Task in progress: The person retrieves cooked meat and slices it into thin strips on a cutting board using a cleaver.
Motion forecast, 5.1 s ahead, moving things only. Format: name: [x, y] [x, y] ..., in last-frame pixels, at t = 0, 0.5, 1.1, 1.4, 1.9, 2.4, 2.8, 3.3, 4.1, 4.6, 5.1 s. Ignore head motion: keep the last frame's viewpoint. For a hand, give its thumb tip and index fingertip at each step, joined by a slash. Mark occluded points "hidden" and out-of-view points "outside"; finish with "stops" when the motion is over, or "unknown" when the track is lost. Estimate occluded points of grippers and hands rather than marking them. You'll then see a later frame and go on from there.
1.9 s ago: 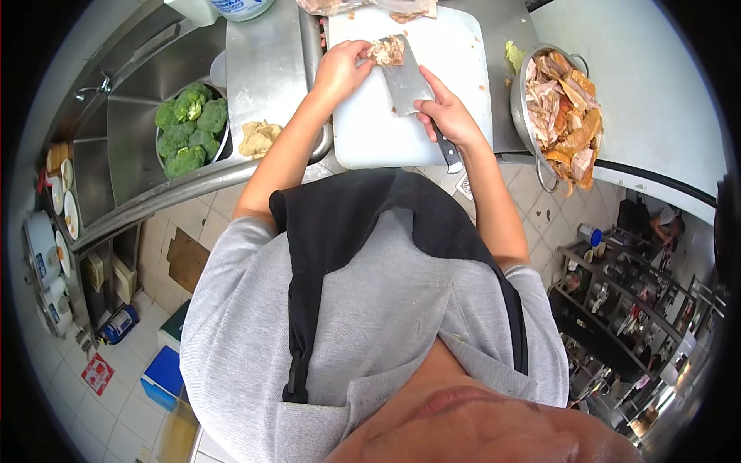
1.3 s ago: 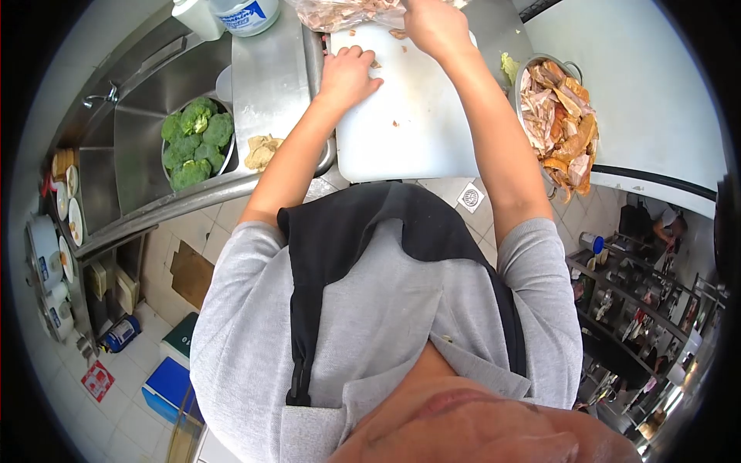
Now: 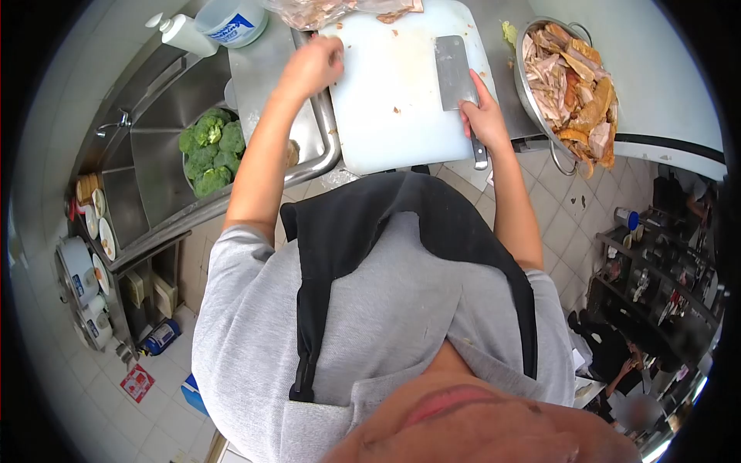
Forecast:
steel cleaver with black handle: [456, 83] [458, 82] [459, 82] [459, 82] [466, 95] [469, 96] [464, 89] [459, 82] [460, 82] [457, 91] [458, 89]
long browned piece of cooked meat: hidden hidden hidden hidden hidden [557, 72] [555, 64] [402, 61] [408, 83] [408, 85] [393, 65]
left hand: [337, 64]/[339, 55] outside [393, 23]/[390, 17] [419, 22]/[412, 11] [553, 68]/[549, 59] [557, 76]/[549, 65] [571, 67]/[564, 60] [362, 74]/[377, 57] [384, 73]/[386, 60] [390, 77]/[388, 63] [391, 85]/[385, 85]
right hand: [461, 105]/[470, 73] [464, 102]/[472, 72] [464, 103]/[471, 74] [466, 104]/[474, 73] [471, 107]/[475, 75] [473, 108]/[477, 76] [469, 105]/[475, 75] [463, 102]/[471, 74] [462, 103]/[473, 77] [473, 123]/[465, 80] [471, 120]/[468, 77]

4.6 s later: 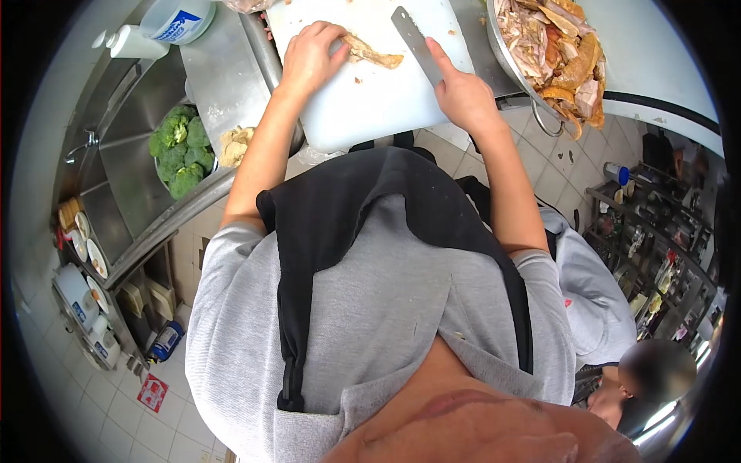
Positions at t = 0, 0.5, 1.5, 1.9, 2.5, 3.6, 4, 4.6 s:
steel cleaver with black handle: [423, 53] [423, 50] [408, 66] [407, 66] [406, 65] [396, 64] [392, 63] [397, 52]
long browned piece of cooked meat: [368, 52] [349, 33] [365, 39] [366, 41] [363, 39] [367, 50] stops
left hand: [347, 46]/[343, 32] [349, 55]/[343, 55] [358, 38]/[355, 33] [359, 38]/[351, 37] [360, 37]/[354, 30] [360, 51]/[360, 43] stops
right hand: [444, 85]/[430, 41] [441, 83]/[434, 37] [423, 87]/[418, 49] [424, 88]/[418, 51] [424, 86]/[417, 48] [423, 96]/[406, 52] [420, 99]/[404, 54] [424, 84]/[408, 40]

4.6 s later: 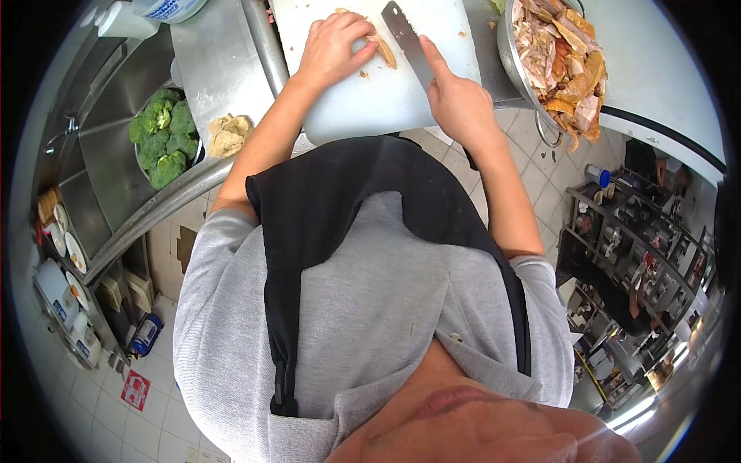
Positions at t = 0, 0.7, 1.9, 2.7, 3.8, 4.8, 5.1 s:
steel cleaver with black handle: [412, 51] [411, 67] [392, 41] [398, 54] [395, 39] [374, 27] [412, 41]
long browned piece of cooked meat: [380, 44] [381, 46] [381, 44] [378, 43] [373, 37] [364, 30] [355, 23]
left hand: [372, 43]/[371, 34] [371, 43]/[370, 34] [371, 45]/[370, 36] [371, 44]/[371, 34] [360, 39]/[357, 23] [364, 32]/[358, 22] [361, 27]/[351, 11]
right hand: [436, 86]/[425, 39] [436, 99]/[421, 54] [416, 76]/[404, 33] [427, 90]/[412, 46] [419, 74]/[406, 28] [396, 59]/[386, 16] [428, 70]/[422, 28]

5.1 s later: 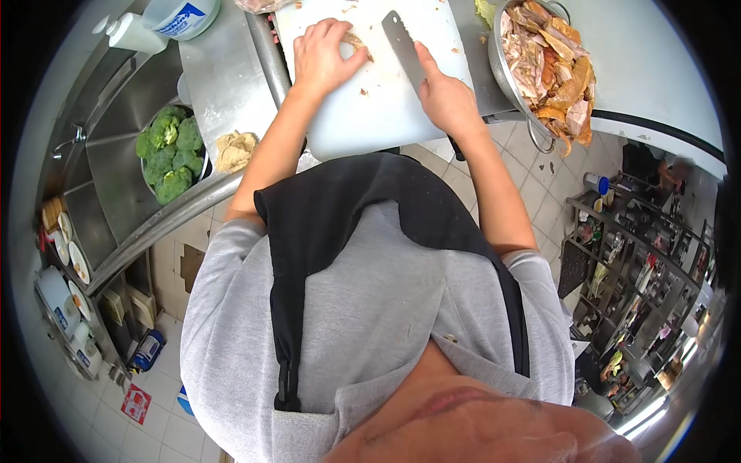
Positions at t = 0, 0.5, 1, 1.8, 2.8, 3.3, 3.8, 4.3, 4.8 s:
steel cleaver with black handle: [408, 59] [382, 63] [374, 61] [390, 63] [382, 64] [370, 55] [414, 40] [411, 57] [433, 60]
long browned piece of cooked meat: [354, 43] [355, 52] [352, 57] [356, 57] [362, 58] [361, 57] [363, 58] [377, 49] [384, 59]
left hand: [360, 47]/[351, 31] [340, 40]/[337, 34] [342, 44]/[339, 39] [353, 61]/[350, 51] [348, 48]/[346, 43] [347, 48]/[345, 44] [352, 57]/[353, 50] [353, 46]/[363, 31] [362, 58]/[386, 46]
right hand: [424, 86]/[417, 46] [410, 87]/[391, 49] [402, 91]/[383, 53] [415, 91]/[405, 48] [413, 91]/[392, 54] [398, 86]/[378, 49] [431, 67]/[429, 28] [426, 86]/[421, 46] [437, 76]/[447, 48]

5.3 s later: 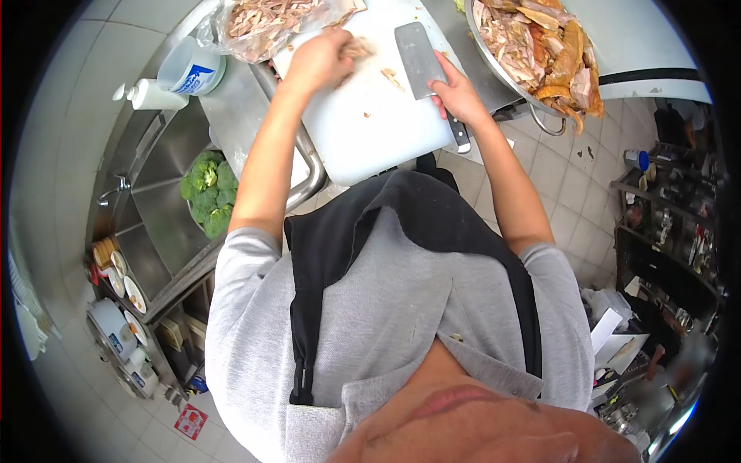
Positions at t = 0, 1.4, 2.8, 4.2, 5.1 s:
clear plastic bag of sliced meat: [262, 23] [262, 23] [277, 14] [263, 12] [262, 12]
left hand: [348, 56]/[350, 40] [383, 77]/[388, 73] [277, 10]/outside outside [267, 15]/[262, 10]

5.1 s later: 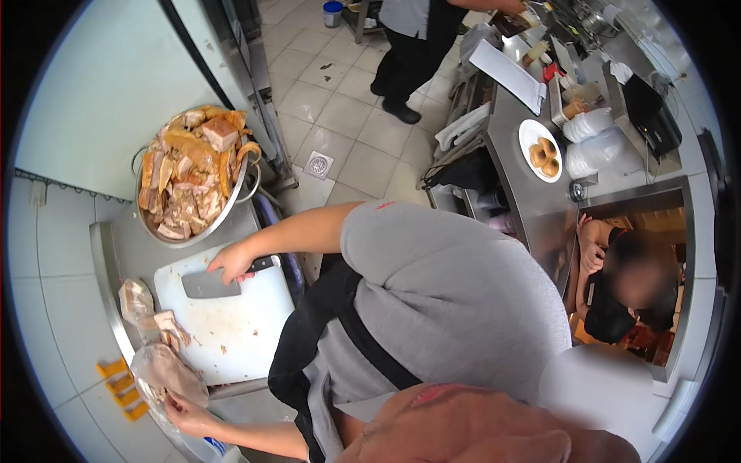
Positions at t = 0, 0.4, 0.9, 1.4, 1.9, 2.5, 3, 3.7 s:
pale strip of cooked meat: hidden hidden hidden hidden [161, 231] [164, 231] [167, 231] [147, 252]
left hand: [172, 392]/[167, 392] [177, 384]/[171, 384] [165, 291]/[152, 288] [173, 224]/[157, 231] [154, 231]/[147, 239] [164, 228]/[152, 227] [164, 231]/[154, 241] [152, 261]/[144, 260]

